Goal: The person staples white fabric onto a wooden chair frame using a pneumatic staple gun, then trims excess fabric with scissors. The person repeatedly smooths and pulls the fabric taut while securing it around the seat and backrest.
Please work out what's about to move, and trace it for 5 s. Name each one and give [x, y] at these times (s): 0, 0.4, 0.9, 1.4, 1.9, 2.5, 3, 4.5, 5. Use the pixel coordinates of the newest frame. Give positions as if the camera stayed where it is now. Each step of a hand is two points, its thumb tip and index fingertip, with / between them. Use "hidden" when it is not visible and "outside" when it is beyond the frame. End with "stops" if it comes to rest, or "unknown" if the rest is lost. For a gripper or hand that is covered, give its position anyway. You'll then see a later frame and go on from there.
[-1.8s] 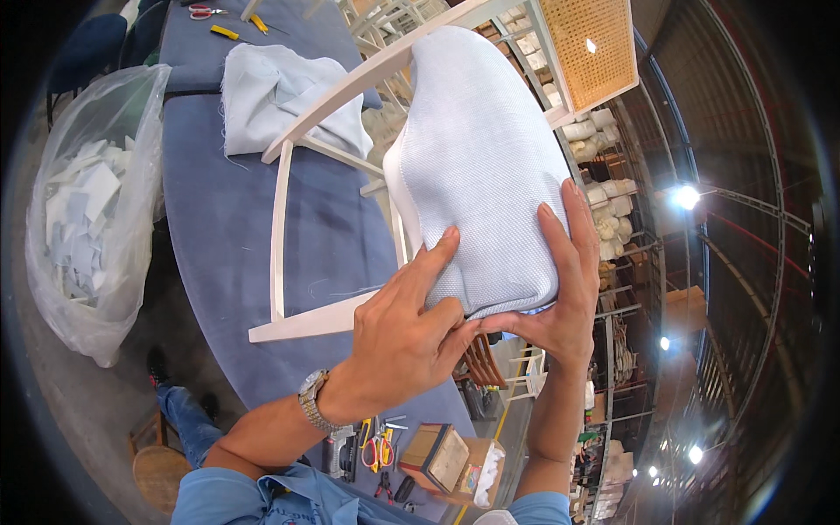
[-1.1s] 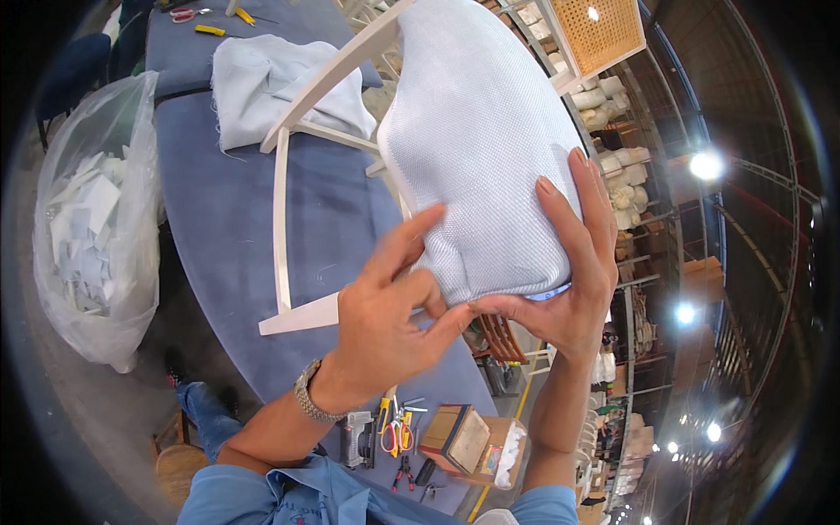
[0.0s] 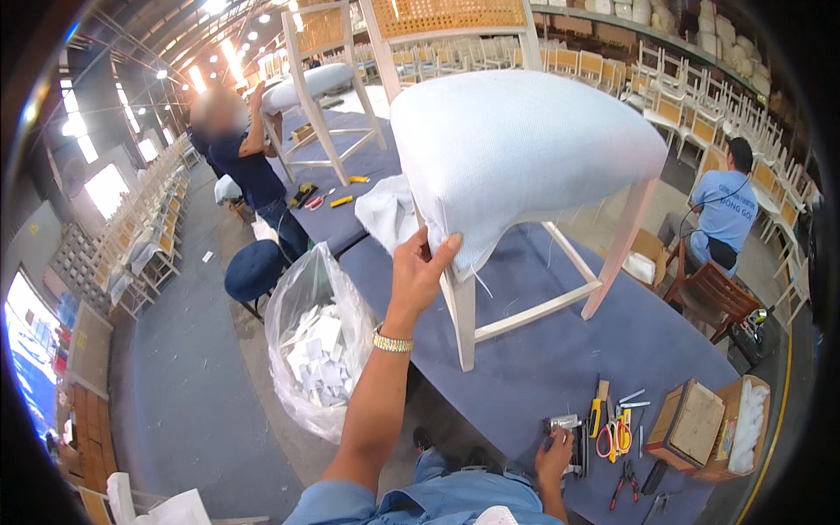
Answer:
pneumatic staple gun: [566, 440] [564, 437] [529, 333] [497, 295] [493, 292] [521, 312] [543, 316] [533, 411] [533, 411]
left hand: [455, 238]/[446, 228] [459, 237]/[452, 229] [461, 240]/[451, 240] [465, 246]/[457, 236] [467, 249]/[449, 250] [474, 254]/[452, 247] [473, 261]/[454, 239] [472, 233]/[458, 211] [495, 237]/[475, 224]
right hand: [545, 444]/[558, 425] [557, 439]/[575, 415] [513, 346]/[533, 299] [486, 301]/[500, 256] [482, 297]/[500, 252] [490, 312]/[521, 265] [490, 307]/[524, 261] [526, 209]/[503, 202] [536, 220]/[519, 225]

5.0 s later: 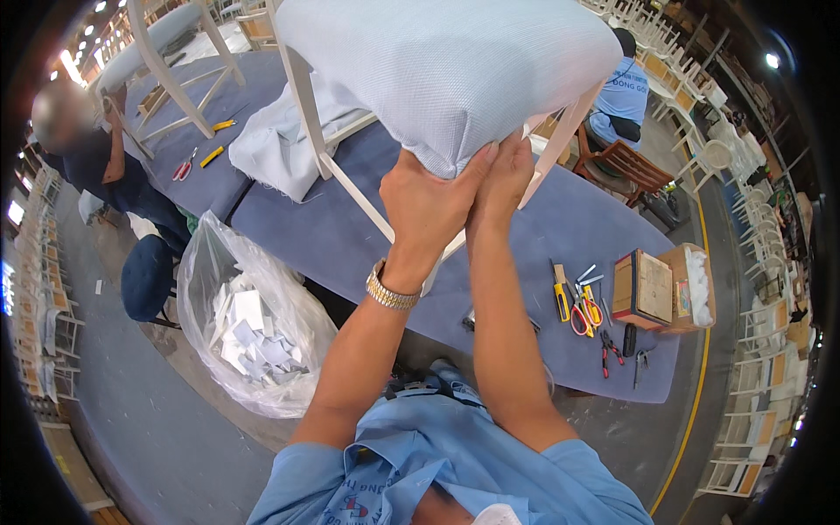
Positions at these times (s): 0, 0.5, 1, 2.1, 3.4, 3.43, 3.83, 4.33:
pneumatic staple gun: [470, 322] [496, 317] [519, 275] [522, 209] [497, 227] [497, 228] [491, 224] [497, 227]
left hand: [491, 149]/[441, 134] [482, 155]/[440, 139] [475, 148]/[438, 134] [448, 167]/[419, 137] [411, 175]/[398, 139] [411, 178]/[398, 140] [403, 167]/[390, 135] [378, 174]/[392, 152]
right hand: [520, 123]/[491, 128] [492, 340]/[503, 313] [504, 289]/[506, 273] [491, 238]/[488, 215] [467, 258]/[479, 224] [466, 259]/[478, 225] [460, 262]/[472, 223] [467, 244]/[473, 214]

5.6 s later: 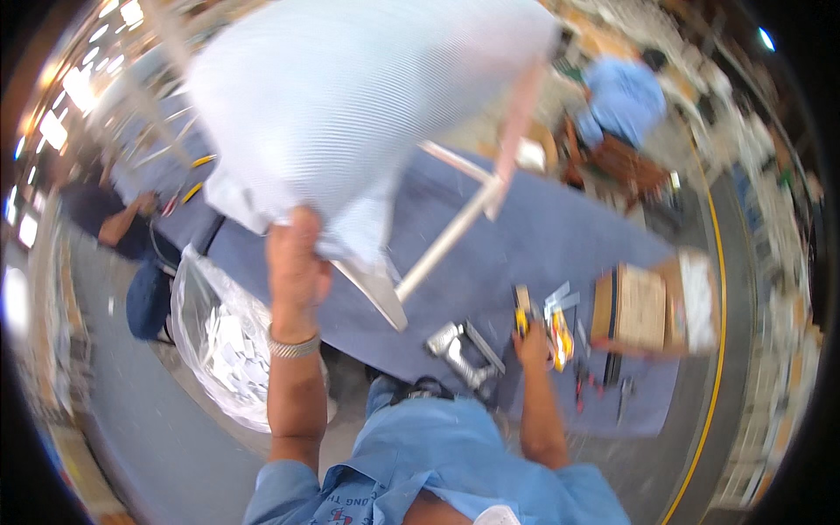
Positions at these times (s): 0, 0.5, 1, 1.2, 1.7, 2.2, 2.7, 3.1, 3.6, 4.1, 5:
yellow-handled screwdriver: [522, 320] [547, 185] [324, 48] [365, 77] [561, 269] [486, 314] [523, 327] stops
red and white scissors: [555, 344] [555, 344] [555, 344] [555, 344] [555, 344] [555, 344] [545, 338] [502, 333] [387, 298] [362, 286] [360, 290]
left hand: [276, 212]/[298, 184] [325, 214]/[339, 156] [333, 199]/[347, 148] [338, 199]/[342, 148] [307, 183]/[357, 163] [207, 200]/[206, 168] [198, 247]/[219, 208] [262, 232]/[225, 216] [275, 240]/[232, 218] [267, 246]/[249, 224] [272, 252]/[244, 226]
right hand: [513, 332]/[528, 323] [510, 208]/[515, 159] [203, 202]/[197, 133] [214, 210]/[226, 126] [470, 306]/[489, 210] [474, 322]/[484, 322] [550, 353]/[558, 334] [494, 353]/[502, 308] [366, 335]/[356, 274] [346, 334]/[329, 271] [341, 312]/[345, 273]

